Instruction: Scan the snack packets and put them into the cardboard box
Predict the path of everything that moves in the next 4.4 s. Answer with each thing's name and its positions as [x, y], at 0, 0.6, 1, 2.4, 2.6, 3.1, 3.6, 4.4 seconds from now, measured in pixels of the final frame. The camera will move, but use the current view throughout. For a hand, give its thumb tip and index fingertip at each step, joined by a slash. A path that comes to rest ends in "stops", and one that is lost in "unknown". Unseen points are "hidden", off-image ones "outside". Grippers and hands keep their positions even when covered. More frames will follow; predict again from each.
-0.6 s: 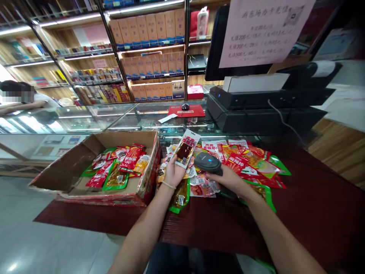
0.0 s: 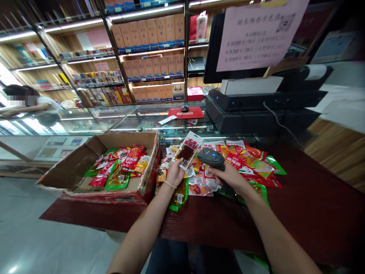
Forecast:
black barcode scanner: [213, 161] [216, 155] [203, 155] [263, 152] [265, 152] [245, 156] [222, 166] [229, 156]
large white and red snack packet: [188, 150] [165, 133] [115, 154] [115, 158] stops
narrow red snack packet: hidden hidden hidden [232, 170] [233, 166] [187, 146] [180, 151] [194, 145]
left hand: [185, 158]/[184, 151] [149, 149]/[153, 134] [129, 159]/[132, 149] [230, 188]/[231, 165] [222, 175]/[224, 171] [188, 151]/[188, 149] [189, 154]/[184, 153] [195, 150]/[189, 142]
right hand: [207, 169]/[209, 170] [208, 160]/[211, 163] [195, 161]/[197, 162] [252, 154]/[253, 159] [254, 154]/[254, 159] [236, 159]/[236, 162] [215, 174]/[216, 169] [221, 161]/[224, 165]

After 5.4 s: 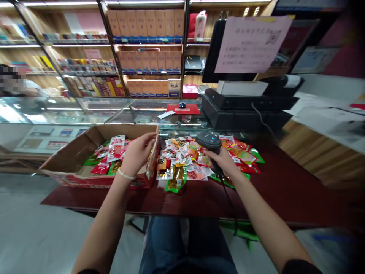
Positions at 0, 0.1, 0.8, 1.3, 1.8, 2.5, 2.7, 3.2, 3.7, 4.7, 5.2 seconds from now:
black barcode scanner: [210, 146] [220, 149] [256, 161] [231, 142] [219, 151] [219, 151] [220, 151] [219, 153] [215, 153] [219, 150] [212, 142]
red-edged orange snack packet: [204, 160] [204, 160] [214, 162] [186, 148] [187, 145] [188, 146] [189, 147] [164, 129] [144, 150] [144, 155] [144, 155]
small white and orange snack sachet: hidden hidden hidden hidden hidden hidden hidden hidden hidden [187, 146] [176, 142]
left hand: [154, 140]/[158, 136] [171, 144]/[174, 140] [220, 170]/[223, 165] [184, 140]/[186, 144] [190, 150]/[184, 139] [190, 150]/[186, 141] [193, 150]/[188, 145] [161, 135]/[162, 130] [147, 144]/[150, 139] [193, 155]/[194, 150] [179, 145]/[180, 145]
right hand: [203, 150]/[206, 153] [212, 153]/[214, 156] [248, 164]/[249, 167] [224, 145]/[226, 150] [212, 155]/[214, 158] [213, 155]/[213, 158] [214, 155]/[215, 157] [213, 156]/[213, 160] [209, 157]/[210, 161] [213, 154]/[214, 158] [206, 144]/[206, 149]

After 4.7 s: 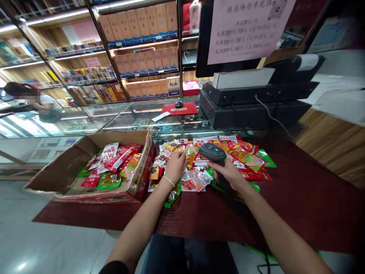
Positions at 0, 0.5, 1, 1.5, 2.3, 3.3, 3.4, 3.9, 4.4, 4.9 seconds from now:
black barcode scanner: [214, 158] [204, 148] [196, 158] [198, 157] [195, 161] [203, 155] [204, 154] [204, 155] [203, 155] [194, 162]
small white and orange snack sachet: [181, 152] [167, 150] [168, 152] [170, 151] [130, 161] hidden hidden hidden hidden hidden
small white and pink snack sachet: hidden hidden hidden hidden hidden [183, 159] [180, 156] [171, 156] [174, 155] [174, 154]
left hand: [188, 162]/[189, 156] [170, 152]/[171, 153] [168, 151]/[165, 151] [174, 152]/[169, 148] [130, 161]/[135, 152] [182, 164]/[185, 159] [180, 159]/[183, 155] [171, 151]/[171, 151] stops
right hand: [207, 163]/[209, 167] [197, 152]/[199, 157] [190, 166]/[191, 163] [192, 164]/[194, 163] [186, 168]/[189, 165] [196, 160]/[200, 163] [197, 159]/[201, 163] [196, 159]/[201, 164] [195, 159]/[200, 162] [190, 171]/[189, 164]

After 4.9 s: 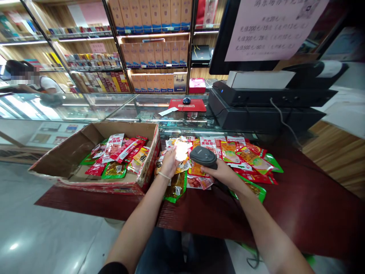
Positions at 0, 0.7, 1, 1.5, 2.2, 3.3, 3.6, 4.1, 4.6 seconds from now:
black barcode scanner: [205, 159] [210, 154] [203, 158] [219, 152] [231, 149] [205, 157] [202, 160] [214, 151] [208, 155]
small white and pink snack sachet: [182, 150] [170, 135] [127, 148] [131, 174] [131, 174] [131, 174] [131, 174] [131, 174] hidden
red-edged orange snack packet: [197, 170] [197, 170] [197, 170] [197, 170] [209, 170] [175, 141] [175, 141] [184, 132] [120, 146]
left hand: [180, 147]/[182, 146] [174, 139]/[176, 129] [132, 148]/[130, 138] [185, 154]/[187, 145] [210, 177]/[212, 171] [180, 144]/[176, 146] [181, 143]/[180, 142] [187, 135]/[183, 128] [122, 149]/[125, 134]
right hand: [200, 168]/[198, 161] [202, 161]/[204, 162] [196, 165]/[197, 161] [210, 157]/[213, 157] [222, 151]/[224, 153] [200, 166]/[200, 159] [199, 170]/[196, 160] [206, 159]/[208, 161] [201, 163]/[202, 162]

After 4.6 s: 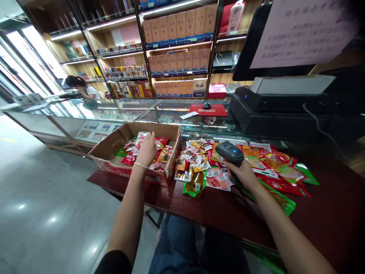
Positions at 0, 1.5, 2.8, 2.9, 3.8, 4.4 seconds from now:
black barcode scanner: [230, 155] [234, 156] [222, 162] [222, 161] [226, 158] [231, 160]
small white and orange snack sachet: hidden [198, 155] [199, 149] [199, 150] [157, 148] hidden
left hand: [153, 143]/[156, 132] [203, 163]/[205, 154] [196, 152]/[195, 150] [198, 152]/[196, 150] [160, 152]/[162, 140] [206, 169]/[204, 159]
right hand: [223, 162]/[223, 162] [226, 161]/[227, 162] [218, 170]/[216, 161] [219, 170]/[216, 161] [219, 166]/[219, 165] [225, 165]/[226, 167]

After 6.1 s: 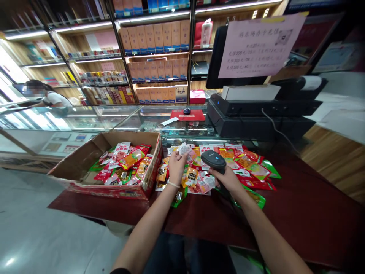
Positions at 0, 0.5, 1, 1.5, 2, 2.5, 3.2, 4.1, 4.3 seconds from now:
black barcode scanner: [214, 164] [196, 159] [199, 165] [218, 160] [219, 164] [208, 170] [210, 160] [208, 179] [219, 183]
small white snack sachet: [184, 150] [135, 140] hidden hidden hidden hidden hidden hidden hidden
small yellow and white snack sachet: hidden hidden hidden [193, 176] [182, 158] [183, 156] [168, 143] [132, 160] [132, 160]
left hand: [188, 153]/[184, 152] [132, 146]/[135, 139] [155, 164]/[161, 156] [193, 190]/[200, 174] [181, 155]/[183, 154] [178, 155]/[180, 154] [168, 145]/[169, 142] [181, 184]/[187, 174] [189, 185]/[194, 176]
right hand: [207, 168]/[211, 170] [188, 167]/[191, 167] [191, 172]/[194, 170] [212, 165]/[214, 168] [211, 169]/[214, 171] [203, 180]/[204, 178] [202, 168]/[205, 170] [200, 188]/[205, 187] [211, 191]/[216, 191]

